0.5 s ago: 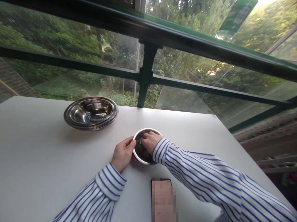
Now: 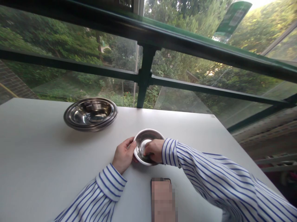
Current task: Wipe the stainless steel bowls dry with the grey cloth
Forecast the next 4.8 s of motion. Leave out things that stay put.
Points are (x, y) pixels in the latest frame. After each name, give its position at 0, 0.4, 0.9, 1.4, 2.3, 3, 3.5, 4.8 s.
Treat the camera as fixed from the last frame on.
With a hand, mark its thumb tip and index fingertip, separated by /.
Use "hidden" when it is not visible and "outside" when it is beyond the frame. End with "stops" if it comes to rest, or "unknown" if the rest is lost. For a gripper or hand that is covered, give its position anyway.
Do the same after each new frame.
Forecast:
small stainless steel bowl: (148, 147) (148, 142) (147, 142) (149, 142) (148, 143) (146, 143) (147, 144) (145, 140)
grey cloth: (148, 158) (137, 145) (136, 148) (136, 145) (134, 141) (143, 133) hidden (136, 139)
left hand: (137, 142)/(138, 137) (136, 140)/(136, 136) (134, 140)/(134, 136) (135, 140)/(136, 136) (136, 142)/(137, 134) (137, 142)/(137, 134) (137, 142)/(137, 135) (135, 141)/(134, 133)
right hand: (149, 155)/(143, 156) (140, 147)/(135, 144) (142, 158)/(135, 155) (139, 149)/(133, 144) (136, 142)/(131, 138) (145, 135)/(142, 134) (146, 137)/(148, 139) (141, 144)/(135, 142)

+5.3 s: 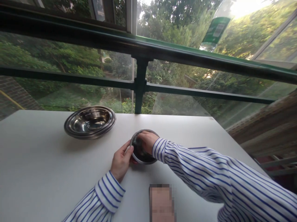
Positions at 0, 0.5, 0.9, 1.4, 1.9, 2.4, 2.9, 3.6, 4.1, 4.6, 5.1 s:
grey cloth: (139, 141) (139, 147) (139, 151) (160, 150) (148, 143) (151, 136) (153, 135) (151, 134) (164, 140) (163, 154) (160, 159)
left hand: (136, 147)/(135, 140) (134, 145)/(133, 139) (134, 145)/(132, 138) (133, 143)/(132, 138) (151, 148)/(149, 132) (146, 134)/(147, 130) (147, 133)/(145, 130) (152, 139)/(146, 131) (139, 142)/(136, 139) (138, 153)/(137, 150) (139, 155)/(134, 147)

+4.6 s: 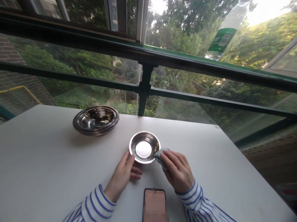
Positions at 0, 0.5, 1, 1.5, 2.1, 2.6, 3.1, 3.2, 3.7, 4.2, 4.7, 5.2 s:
grey cloth: (161, 157) (158, 162) (155, 160) (149, 161) (153, 161) (143, 165) (152, 162) (153, 164) (144, 169) (157, 159) (147, 170) (144, 169)
right hand: (165, 165)/(160, 155) (161, 174)/(155, 159) (157, 171)/(150, 164) (154, 172)/(148, 163) (153, 175)/(147, 164) (151, 179)/(146, 164) (155, 175)/(149, 161) (155, 175)/(149, 161) (153, 175)/(148, 166) (157, 169)/(153, 161) (154, 172)/(150, 164) (150, 176)/(145, 167)

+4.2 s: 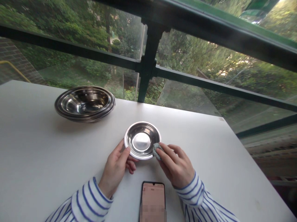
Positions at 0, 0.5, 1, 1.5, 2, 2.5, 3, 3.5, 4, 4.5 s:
grey cloth: (157, 151) (145, 162) (142, 162) (153, 154) (152, 155) (157, 151) (150, 160) (147, 163) (160, 148) (152, 160)
left hand: (133, 148)/(131, 138) (133, 147)/(131, 138) (132, 147)/(132, 138) (132, 143)/(134, 146) (136, 147)/(129, 137) (135, 149)/(132, 140) stops
right hand: (156, 162)/(152, 153) (153, 165)/(148, 156) (148, 169)/(143, 159) (155, 162)/(151, 151) (154, 165)/(151, 152) (157, 161)/(152, 152) (154, 165)/(149, 155) (154, 167)/(148, 156) (160, 159)/(156, 148) (158, 162)/(153, 151)

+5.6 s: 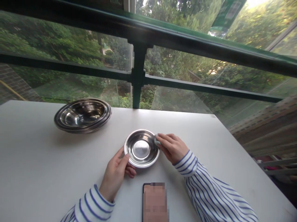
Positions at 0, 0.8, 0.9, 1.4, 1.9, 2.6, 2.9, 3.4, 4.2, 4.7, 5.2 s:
small stainless steel bowl: (142, 149) (143, 149) (143, 149) (143, 150) (143, 150) (145, 150) stops
grey cloth: (157, 141) (157, 140) (155, 134) (147, 131) (147, 131) (156, 136) (146, 132) (138, 134) (130, 145) (157, 139) (135, 136)
right hand: (160, 146)/(156, 139) (159, 145)/(155, 139) (156, 140)/(153, 136) (149, 135)/(145, 132) (148, 136)/(145, 133) (155, 137)/(153, 135) (146, 134)/(144, 134) (139, 138)/(137, 138) (137, 143)/(133, 143) (156, 139)/(154, 140) (137, 141)/(133, 141)

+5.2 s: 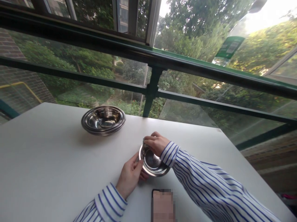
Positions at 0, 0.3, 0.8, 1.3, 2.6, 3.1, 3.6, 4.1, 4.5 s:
grey cloth: (145, 143) (139, 148) (138, 155) (140, 159) (144, 168) (143, 162) (144, 167) (140, 145) (157, 142)
left hand: (146, 160)/(144, 152) (145, 159)/(144, 152) (135, 152)/(143, 152) (135, 153)/(144, 153) (138, 153)/(142, 154) (139, 156)/(142, 155) (136, 155)/(141, 154) (140, 156)/(143, 154) (140, 158)/(140, 152)
right hand: (146, 147)/(142, 147) (143, 152)/(139, 152) (145, 160)/(140, 160) (145, 163)/(142, 164) (148, 175)/(147, 176) (145, 173)/(144, 173) (147, 173)/(146, 172) (141, 149)/(140, 146) (158, 146)/(157, 147)

